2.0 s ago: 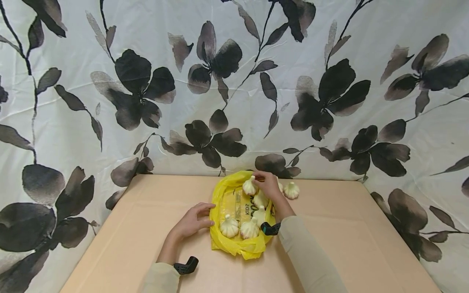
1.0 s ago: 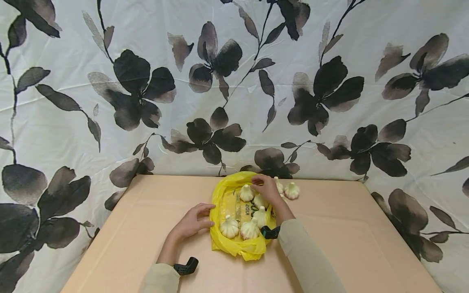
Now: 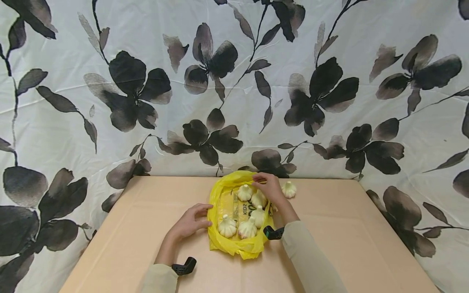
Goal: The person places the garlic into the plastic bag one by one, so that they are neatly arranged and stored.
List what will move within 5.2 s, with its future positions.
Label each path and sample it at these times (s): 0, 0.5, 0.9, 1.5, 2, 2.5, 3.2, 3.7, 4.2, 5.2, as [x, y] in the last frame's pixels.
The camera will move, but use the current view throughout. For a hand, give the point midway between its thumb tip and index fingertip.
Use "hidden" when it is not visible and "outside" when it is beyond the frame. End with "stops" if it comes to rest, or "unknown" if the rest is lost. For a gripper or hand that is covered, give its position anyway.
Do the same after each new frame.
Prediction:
right hand: [251, 181] [255, 176] [257, 174] [264, 177] [270, 181] [273, 184] [275, 189] [276, 193] [277, 193] [279, 189]

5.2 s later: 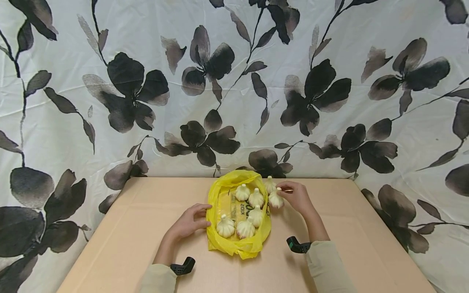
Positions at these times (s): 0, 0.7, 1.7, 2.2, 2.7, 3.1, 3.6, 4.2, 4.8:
white garlic bulb: [276, 199] [271, 197] [260, 189] [253, 187] [247, 188] [243, 188] [238, 187] [233, 186] [228, 188]
right hand: [276, 190] [271, 188] [259, 179] [253, 178] [247, 179] [241, 179] [236, 178] [230, 178] [227, 180]

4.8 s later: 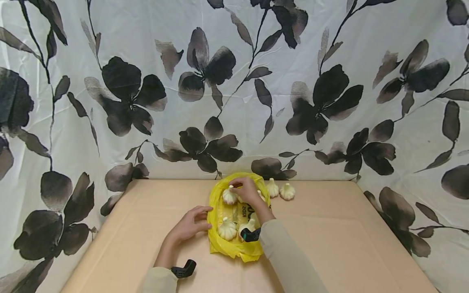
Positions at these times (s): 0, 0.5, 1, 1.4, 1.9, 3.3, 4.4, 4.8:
right hand: [228, 188] [227, 189] [227, 190] [230, 187] [234, 186] [255, 190] [281, 193] [288, 193]

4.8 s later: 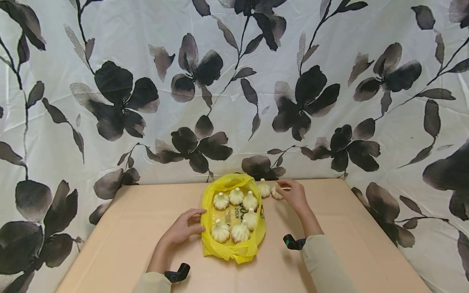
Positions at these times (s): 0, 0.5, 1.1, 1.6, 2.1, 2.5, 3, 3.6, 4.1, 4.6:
white garlic bulb: [278, 192] [278, 192] [278, 192] [278, 192] [278, 196] [278, 196] [278, 198] [276, 198] [273, 200] [267, 199]
right hand: [276, 187] [280, 185] [279, 184] [279, 184] [279, 189] [278, 190] [279, 192] [278, 192] [275, 194] [268, 193]

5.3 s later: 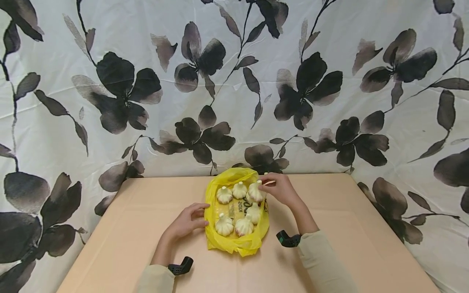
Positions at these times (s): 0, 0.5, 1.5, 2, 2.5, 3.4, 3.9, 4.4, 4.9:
white garlic bulb: [256, 192] [245, 195] [233, 199] [229, 203] [226, 207] [229, 202] stops
right hand: [257, 185] [244, 188] [232, 192] [227, 196] [224, 198] [230, 191] [237, 186] [248, 182] [255, 178]

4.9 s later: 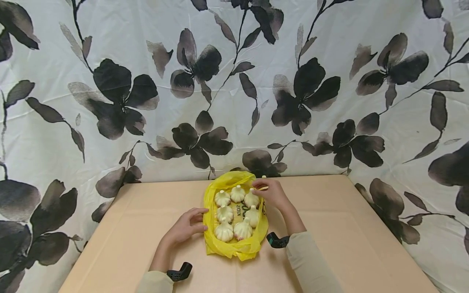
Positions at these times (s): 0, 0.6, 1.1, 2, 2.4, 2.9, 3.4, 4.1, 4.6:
right hand: [251, 189] [256, 187] [261, 181] [265, 174] [264, 174] [264, 171] [261, 175] [262, 175] [264, 176]

